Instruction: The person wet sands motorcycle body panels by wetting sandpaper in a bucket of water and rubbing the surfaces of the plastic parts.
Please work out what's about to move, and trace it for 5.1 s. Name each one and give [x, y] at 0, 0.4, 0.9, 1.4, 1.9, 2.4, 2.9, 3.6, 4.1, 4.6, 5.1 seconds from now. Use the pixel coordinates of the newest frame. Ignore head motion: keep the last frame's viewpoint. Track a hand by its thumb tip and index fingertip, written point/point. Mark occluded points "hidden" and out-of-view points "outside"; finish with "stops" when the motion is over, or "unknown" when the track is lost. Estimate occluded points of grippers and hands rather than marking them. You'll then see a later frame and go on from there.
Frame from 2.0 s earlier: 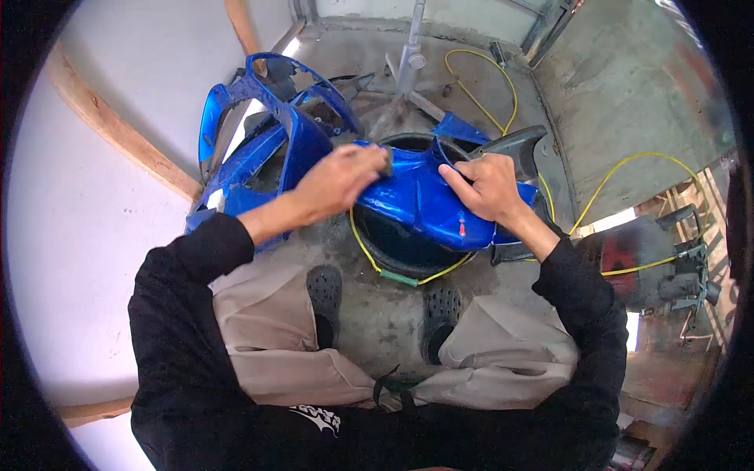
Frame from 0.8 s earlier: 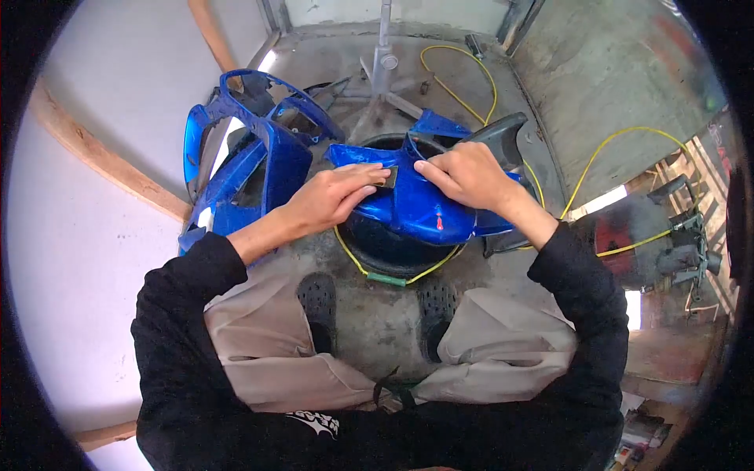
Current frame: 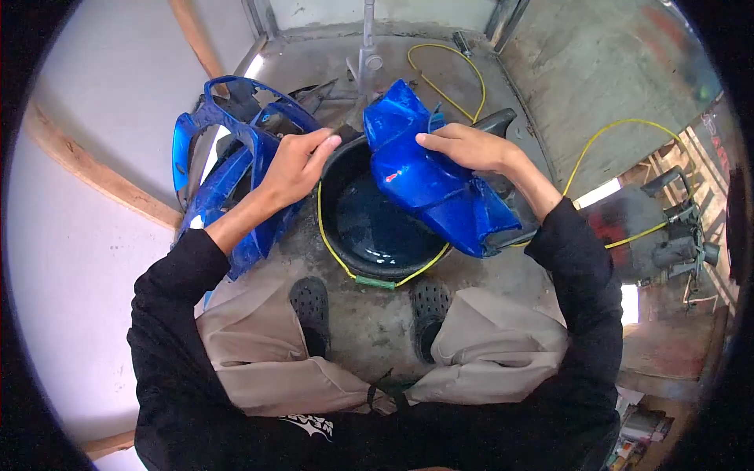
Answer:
blue plastic handlebar cover: [429, 177] [424, 187] [420, 189] [422, 192] [420, 181] [427, 176] [422, 190] [424, 199] [409, 189] [409, 187] [415, 190]
folded piece of sandpaper: [346, 134] [401, 209] [399, 219] [401, 219] [415, 217] [426, 211] [407, 184] [413, 210] [415, 226] [414, 222] [395, 193]
left hand: [337, 140]/[335, 141] [383, 217]/[401, 199] [385, 236]/[402, 224] [386, 233]/[404, 215] [397, 245]/[422, 202] [410, 238]/[434, 194] [388, 206]/[404, 190] [386, 220]/[405, 215] [388, 229]/[404, 218] [391, 234]/[406, 218] [381, 214]/[395, 195]
right hand: [415, 138]/[427, 156] [394, 150]/[419, 163] [390, 160]/[416, 166] [388, 165]/[413, 169] [394, 158]/[418, 160] [448, 137]/[454, 161] [444, 139]/[452, 163] [440, 151]/[449, 170] [445, 146]/[453, 169] stops

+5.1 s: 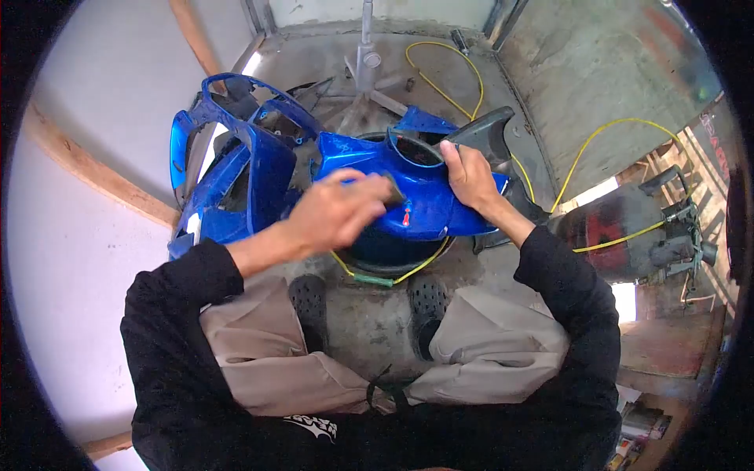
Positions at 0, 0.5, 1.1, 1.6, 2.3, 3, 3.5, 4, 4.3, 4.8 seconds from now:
blue plastic handlebar cover: [412, 188] [411, 172] [412, 194] [415, 189] [414, 184] [432, 146] [431, 141] [429, 142] stops
folded piece of sandpaper: [392, 191] [418, 200] [396, 177] [406, 211] [359, 149] [348, 207] [362, 210] [374, 212] [375, 215] [377, 222]
left hand: [378, 212]/[392, 193] [393, 221]/[412, 210] [380, 192]/[393, 181] [381, 221]/[402, 205] [349, 149]/[345, 161] [349, 200]/[350, 196] [354, 219]/[356, 215] [358, 218]/[373, 220] [363, 203]/[370, 200] [368, 226]/[374, 226]
right hand: [442, 143]/[450, 165] [446, 137]/[453, 160] [441, 146]/[450, 167] [442, 145]/[451, 167] [446, 136]/[455, 161] [500, 112]/[495, 149] [498, 109]/[495, 147] [497, 109]/[495, 147] [495, 110]/[494, 148] [489, 111]/[488, 145]

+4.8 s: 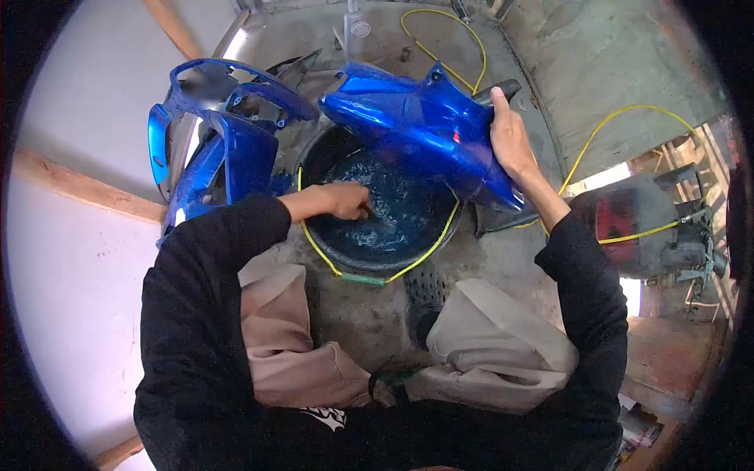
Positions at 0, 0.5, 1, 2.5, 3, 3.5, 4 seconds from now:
blue plastic handlebar cover: [422, 130] [407, 143] [413, 164] [426, 127] [429, 135] [420, 149] [414, 150]
folded piece of sandpaper: [369, 210] [328, 197] [381, 169] [328, 179] [344, 176] [362, 171] [369, 150]
left hand: [359, 214]/[366, 214] [322, 205]/[331, 196] [363, 192]/[381, 169] [339, 173]/[330, 163] [350, 201]/[350, 199] [383, 152]/[387, 157] [377, 142]/[381, 134]
right hand: [496, 88]/[494, 127] [460, 92]/[465, 123] [449, 114]/[462, 136] [488, 95]/[497, 106] [468, 123]/[489, 119] [449, 138]/[481, 128] [447, 134]/[479, 127]

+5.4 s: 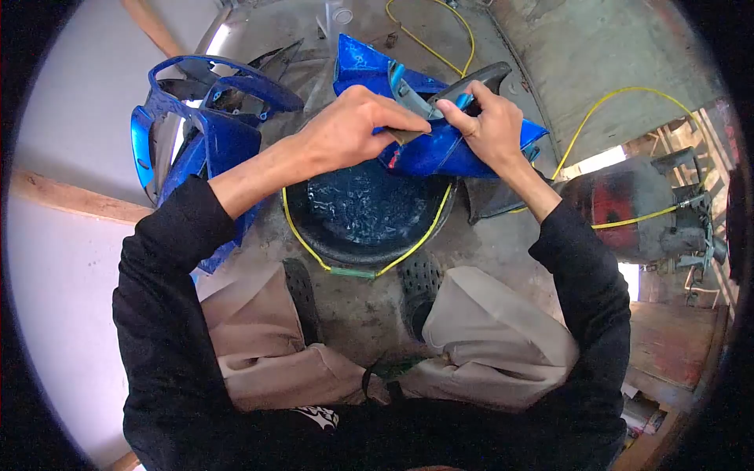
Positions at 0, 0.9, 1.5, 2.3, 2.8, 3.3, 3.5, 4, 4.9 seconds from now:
blue plastic handlebar cover: [426, 141] [410, 132] [399, 140] [400, 148] [401, 146] [395, 142] [396, 138] [400, 141] [376, 141]
folded piece of sandpaper: [405, 134] [384, 209] [380, 162] [373, 87] [377, 152] [359, 175] [353, 184] [339, 202] [321, 67]
left hand: [401, 137]/[425, 127] [369, 211]/[393, 198] [344, 204]/[344, 201] [365, 86]/[373, 77] [357, 174]/[386, 138] [335, 174]/[331, 172] [336, 185]/[339, 177] [355, 210]/[349, 204] [315, 49]/[315, 44]
right hand: [433, 106]/[470, 104] [442, 109]/[473, 106] [462, 121]/[483, 117] [459, 125]/[481, 117] [457, 120]/[479, 116] [460, 118]/[483, 117] [462, 123]/[483, 121] [458, 121]/[480, 118] [451, 96]/[469, 110]

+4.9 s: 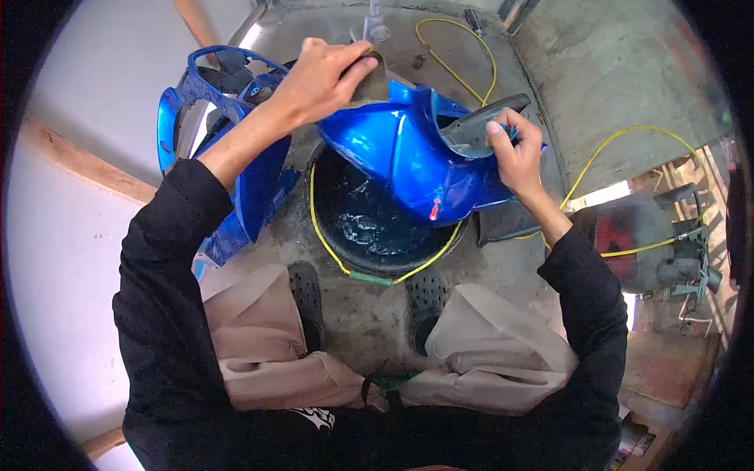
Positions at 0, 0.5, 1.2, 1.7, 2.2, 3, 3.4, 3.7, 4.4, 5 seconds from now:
blue plastic handlebar cover: [415, 155] [361, 151] [357, 176] [357, 176] [357, 176] [357, 176] [362, 168] [366, 163] [377, 135] [400, 111]
folded piece of sandpaper: [370, 80] [347, 77] [409, 148] hidden hidden hidden [381, 250] [354, 191] [308, 124] [349, 156]
left hand: [368, 63]/[367, 58] [344, 67]/[338, 59] [394, 153]/[382, 141] [391, 167]/[387, 156] [384, 247]/[383, 241] [366, 245]/[365, 243] [365, 250]/[377, 252] [344, 186]/[359, 181] [311, 123]/[317, 111] [335, 154]/[348, 146]
right hand: [483, 124]/[496, 137] [456, 122]/[459, 144] [426, 236]/[428, 236] [427, 221]/[427, 216] [416, 194]/[416, 192] [413, 195]/[411, 190] [404, 238]/[392, 211] [374, 226]/[377, 216] [433, 166]/[431, 184] [462, 139]/[457, 153]

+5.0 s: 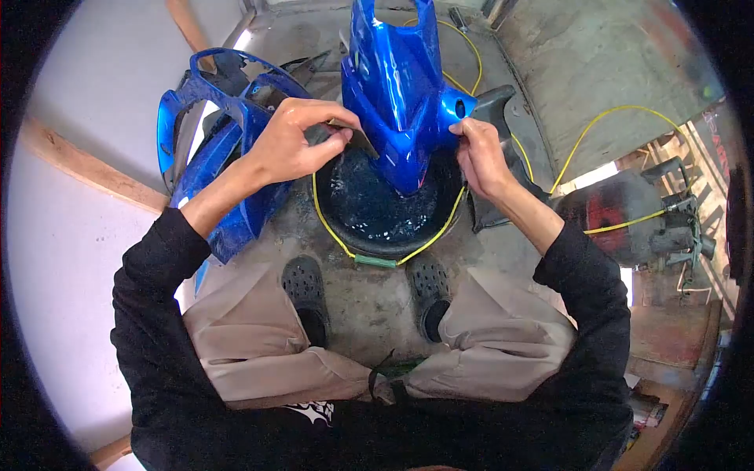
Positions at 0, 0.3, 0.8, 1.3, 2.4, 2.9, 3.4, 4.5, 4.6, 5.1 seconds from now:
blue plastic handlebar cover: [401, 94] [407, 92] [406, 91] [390, 127] [390, 178] [395, 152] [396, 149] [391, 170] stops
folded piece of sandpaper: [356, 137] [352, 167] [347, 161] [339, 112] [343, 142] [353, 98] [365, 126] [363, 149] [392, 192] [358, 144]
left hand: [343, 135]/[355, 127] [340, 172]/[356, 165] [345, 168]/[353, 160] [329, 107]/[331, 97] [341, 144]/[342, 140] [343, 102]/[350, 91] [349, 148]/[365, 127] [346, 170]/[358, 146] [367, 210]/[385, 189] [348, 173]/[360, 156]
right hand: [454, 121]/[451, 134] [459, 117]/[458, 126] [441, 114]/[440, 138] [401, 116]/[409, 120] [439, 151]/[446, 138] [432, 140]/[455, 151] [436, 142]/[456, 155] [429, 155]/[453, 165] stops

